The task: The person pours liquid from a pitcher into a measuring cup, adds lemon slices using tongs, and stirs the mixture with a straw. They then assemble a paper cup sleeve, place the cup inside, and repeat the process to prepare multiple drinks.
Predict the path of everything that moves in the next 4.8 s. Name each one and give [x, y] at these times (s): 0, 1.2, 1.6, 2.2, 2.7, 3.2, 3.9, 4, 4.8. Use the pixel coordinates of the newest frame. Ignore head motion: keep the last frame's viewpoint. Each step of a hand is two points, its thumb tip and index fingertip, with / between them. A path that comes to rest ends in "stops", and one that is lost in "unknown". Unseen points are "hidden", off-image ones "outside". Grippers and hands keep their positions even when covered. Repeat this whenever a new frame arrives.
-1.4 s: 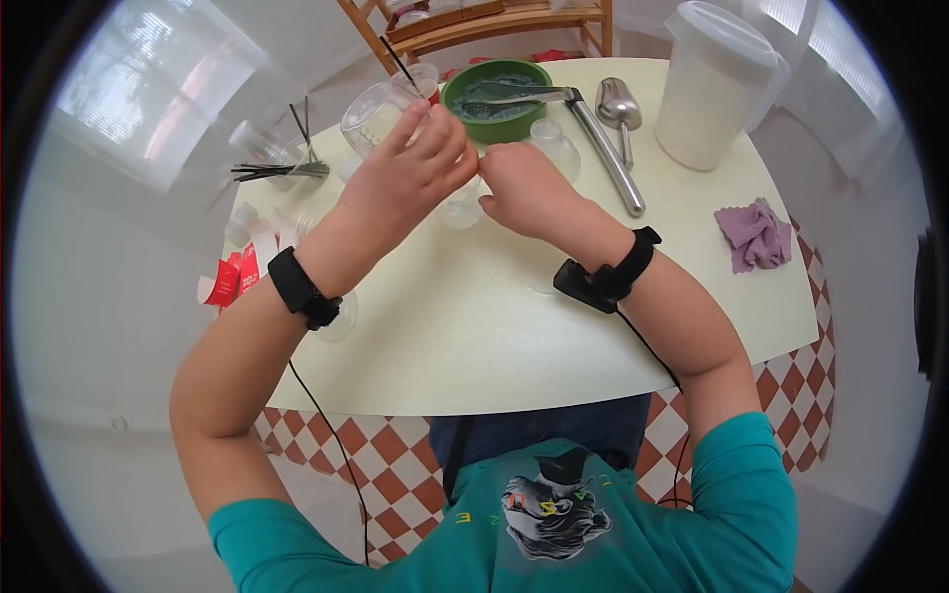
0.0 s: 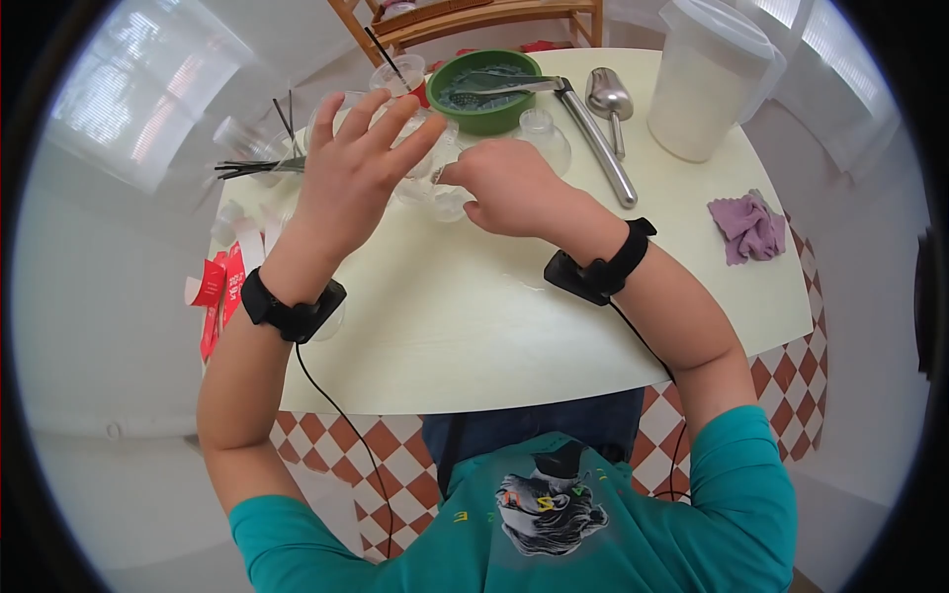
clear measuring shaker body: [380, 142] [379, 143] [359, 150] [357, 157] [356, 164] [374, 154] [539, 175] [544, 173] [539, 146]
clear domed shaker lid: [540, 142] [540, 142] [531, 147] [520, 153] [530, 145] [515, 112] [542, 135] [542, 131] [535, 95]
left hand: [383, 153]/[432, 123] [368, 157]/[430, 116] [346, 148]/[407, 108] [351, 191]/[359, 117] [344, 196]/[356, 124] [396, 201]/[343, 111] [567, 218]/[517, 145] [570, 214]/[521, 141] [557, 214]/[481, 156]
right hand: [476, 196]/[437, 179] [466, 196]/[432, 182] [480, 161]/[473, 152] [523, 145]/[521, 105] [524, 136]/[540, 101] [526, 101]/[543, 52] [551, 134]/[526, 77] [551, 131]/[523, 76] [536, 88]/[529, 36]

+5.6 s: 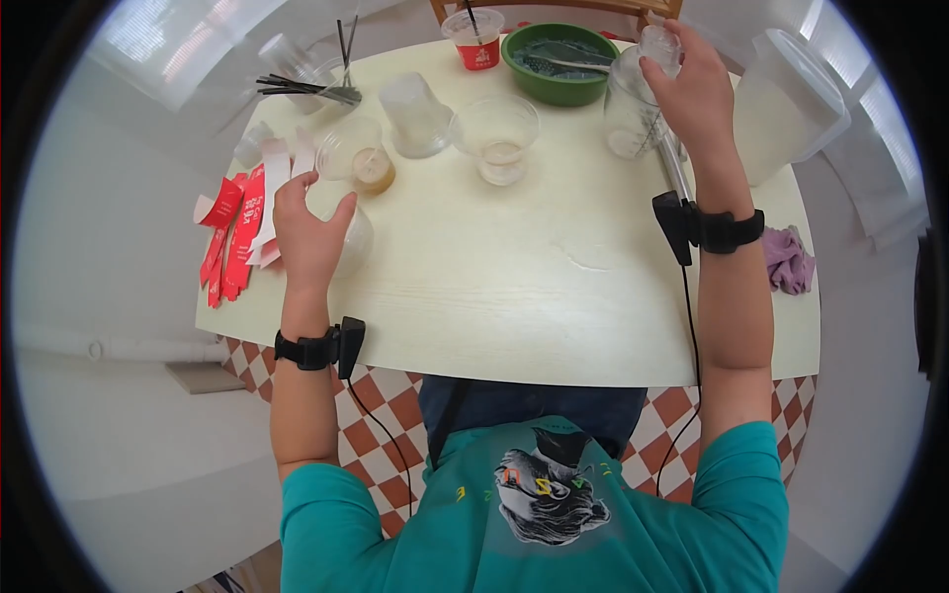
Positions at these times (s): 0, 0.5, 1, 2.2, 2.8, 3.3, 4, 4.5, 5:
clear plastic cup lid: hidden [342, 227] [344, 231] [502, 118] [510, 121] [504, 121] stops
black straw: hidden hidden hidden hidden hidden hidden hidden [297, 27] [457, 59]
left hand: [348, 198]/[314, 177] [366, 231]/[323, 203] [361, 219]/[323, 197] [529, 143]/[493, 80] [524, 158]/[509, 98] [520, 166]/[503, 98] [294, 81]/[282, 86] [251, 19]/[241, 26] [407, 9]/[392, 13]
right hand: [645, 56]/[666, 22] [644, 55]/[666, 23] [647, 56]/[668, 25] [643, 49]/[676, 5] [520, 142]/[527, 97] [518, 148]/[529, 98] stops

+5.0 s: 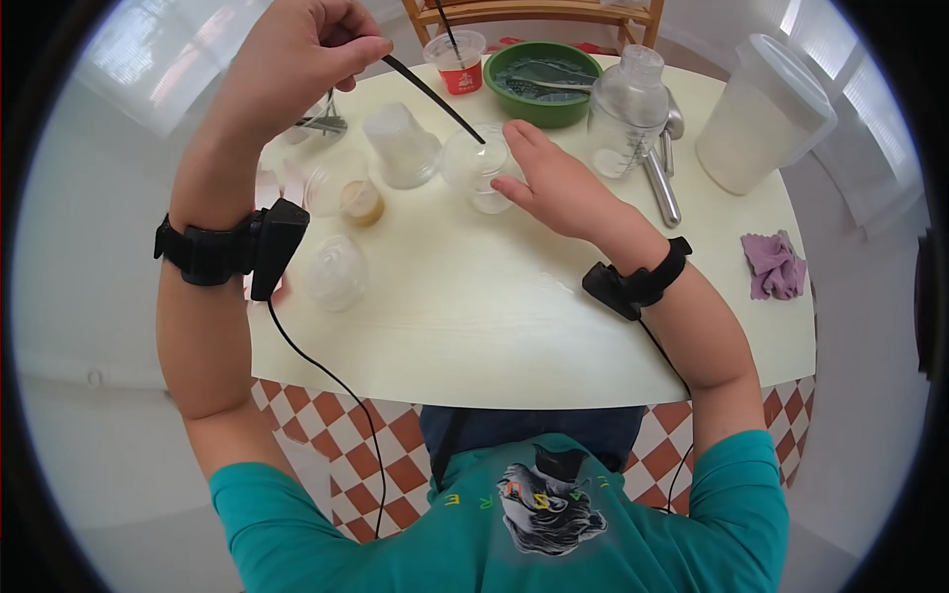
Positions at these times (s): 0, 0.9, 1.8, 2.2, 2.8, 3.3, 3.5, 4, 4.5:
black straw: [433, 98] [474, 142] [464, 130] stops
red paper cup sleeve: hidden hidden [242, 227] [215, 199] [544, 174] [582, 154] [569, 157] [550, 156] [546, 159]
left hand: [380, 46]/[366, 51] [444, 105]/[428, 89] [255, 274]/[254, 259] [173, 201]/[170, 198] [389, 121]/[382, 101] [441, 66]/[470, 67] [499, 95]/[508, 82] [504, 126]/[537, 113] [512, 134]/[533, 105]
right hand: [497, 182]/[512, 129] [498, 183]/[513, 129] [499, 178]/[514, 125] [503, 174]/[512, 121] [715, 44]/[622, 12] [722, 70]/outside [668, 90]/[601, 4] [548, 134]/[540, 79] [541, 146]/[524, 85]

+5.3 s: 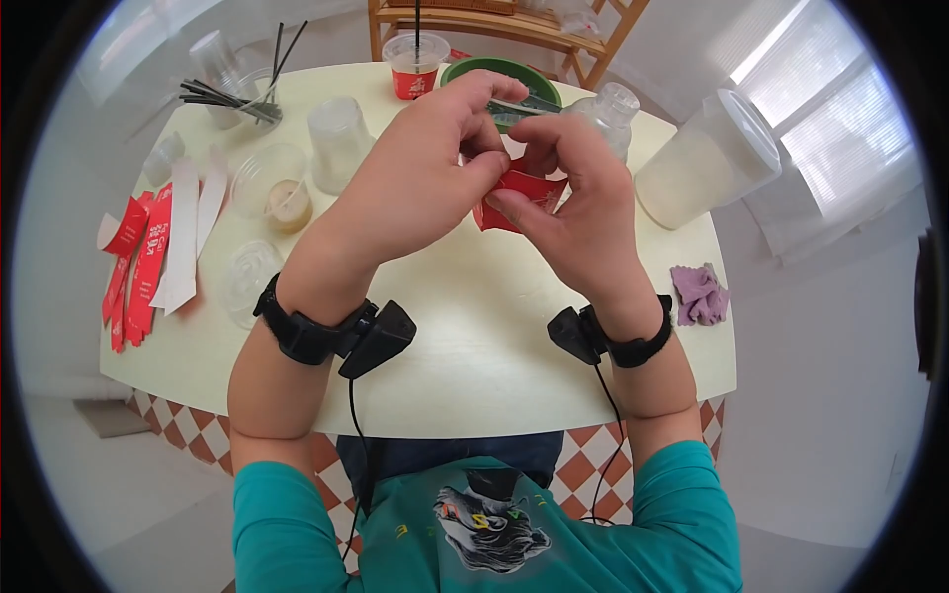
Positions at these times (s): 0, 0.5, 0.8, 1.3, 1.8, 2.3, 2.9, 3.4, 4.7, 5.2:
clear plastic drink cup: [460, 199] [460, 199] [460, 199] [460, 199] [460, 199] [460, 199] [441, 193] [500, 128] [409, 209] [409, 228]
clear plastic cup lid: [438, 169] [438, 169] [438, 169] [438, 169] [438, 169] [438, 169] [445, 176] [528, 105] [409, 172] [405, 202]
black straw: [442, 142] [442, 142] [442, 142] [442, 142] [442, 142] [442, 142] [437, 152] [578, 61] [391, 116] [395, 158]
red paper cup sleeve: [519, 194] [519, 194] [518, 191] [523, 191] [505, 174] [349, 93] [353, 179] [397, 204] [415, 234] [416, 255]
left hand: [492, 159]/[522, 100] [496, 168]/[519, 90] [494, 170]/[530, 93] [510, 136]/[531, 74] [534, 227]/[518, 95] [398, 129]/[336, 3] [379, 213]/[336, 104] [415, 246]/[390, 134] [319, 152]/[396, 144] [368, 172]/[396, 165]
right hand: [497, 194]/[511, 135] [495, 195]/[512, 149] [501, 189]/[514, 140] [503, 182]/[526, 125] [540, 158]/[537, 157] [532, 150]/[546, 93] [439, 219]/[454, 148] [495, 166]/[541, 90] [440, 260]/[402, 183] [439, 268]/[402, 207]

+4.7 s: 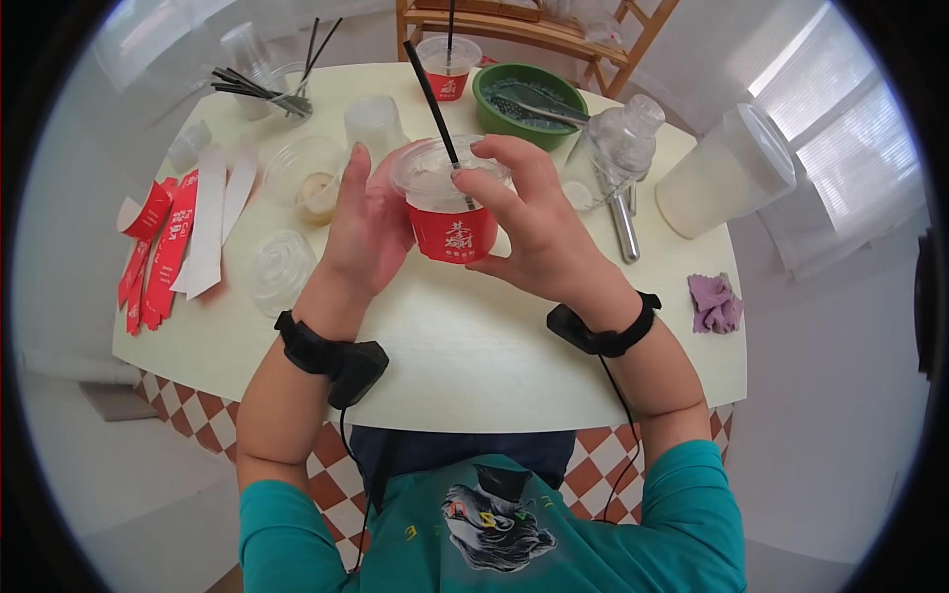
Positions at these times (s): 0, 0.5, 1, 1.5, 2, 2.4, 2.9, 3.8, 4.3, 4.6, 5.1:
clear measuring shaker body: [598, 169] [598, 169] [598, 169] [598, 169] [598, 169] [598, 169] [598, 169] [585, 170] [482, 205] [466, 208] [465, 232]
clear domed shaker lid: [629, 132] [629, 132] [629, 132] [629, 132] [629, 132] [629, 132] [622, 132] [611, 132] [514, 142] [504, 141] [522, 133]
clear plastic drink cup: [451, 205] [446, 224] [453, 207] [448, 193] [418, 106] [385, 89] [378, 79] stops
clear plastic cup lid: [451, 170] [443, 199] [457, 190] [454, 174] [418, 93] [386, 71] [378, 65] stops
black straw: [437, 116] [436, 156] [460, 156] [460, 141] [421, 65] [388, 46] [375, 41] stops
red paper cup sleeve: [452, 230] [449, 252] [450, 230] [445, 216] [425, 126] [386, 102] [378, 96] stops
stack of upside-down clear cups: [377, 132] [377, 132] [377, 132] [352, 132] [358, 138] [363, 144] [368, 141] [342, 131] [343, 139] stops
left hand: [367, 144]/[437, 143] [409, 168]/[434, 163] [418, 167]/[418, 148] [385, 153]/[383, 121] [382, 170]/[374, 161] [397, 183]/[392, 168] [390, 178]/[391, 157] [364, 158]/[353, 116] [490, 252]/[478, 145] [487, 242]/[472, 151] [473, 244]/[480, 155]
right hand: [476, 256]/[450, 179] [473, 264]/[444, 202] [497, 233]/[475, 195] [481, 224]/[465, 193] [448, 116]/[435, 109] [407, 95]/[398, 84] [414, 74]/[398, 44] [577, 165]/[643, 92] [487, 211]/[556, 77] [468, 210]/[541, 77] [486, 203]/[542, 76]

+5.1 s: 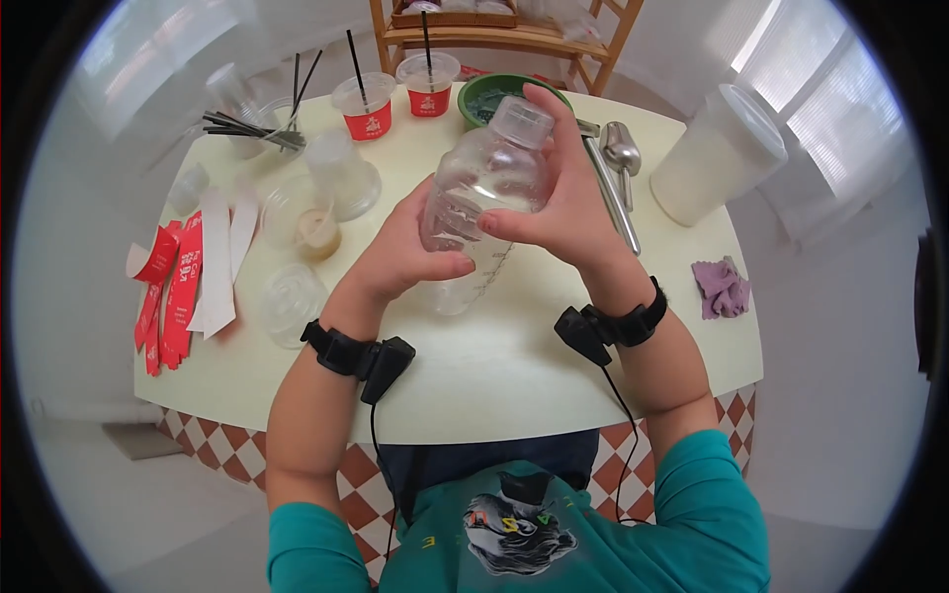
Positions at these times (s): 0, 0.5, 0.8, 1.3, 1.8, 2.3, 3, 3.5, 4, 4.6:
clear measuring shaker body: [466, 249] [466, 228] [469, 227] [467, 222] [471, 218] [471, 218] [471, 218] [495, 175] [499, 163] [499, 163]
clear domed shaker lid: [506, 151] [553, 156] [568, 174] [575, 190] stops
clear cup with lemon slices: [305, 222] [305, 222] [305, 222] [305, 222] [305, 222] [309, 220] [330, 199] [416, 228] [451, 242] [444, 218]
left hand: [472, 263]/[471, 174] [477, 267]/[458, 170] [480, 268]/[459, 172] [477, 271]/[454, 170] [441, 240]/[399, 135] [335, 224]/[286, 167] [349, 209]/[305, 137] [432, 263]/[416, 163] [459, 288]/[458, 179] [456, 271]/[454, 154]
right hand: [480, 224]/[520, 90] [535, 196]/[571, 113] [548, 208]/[582, 134] [566, 219]/[597, 150] [574, 217]/[594, 155] [569, 208]/[598, 156] [494, 239]/[532, 128] [485, 199]/[528, 124] [491, 278]/[492, 251] [491, 254]/[496, 228]

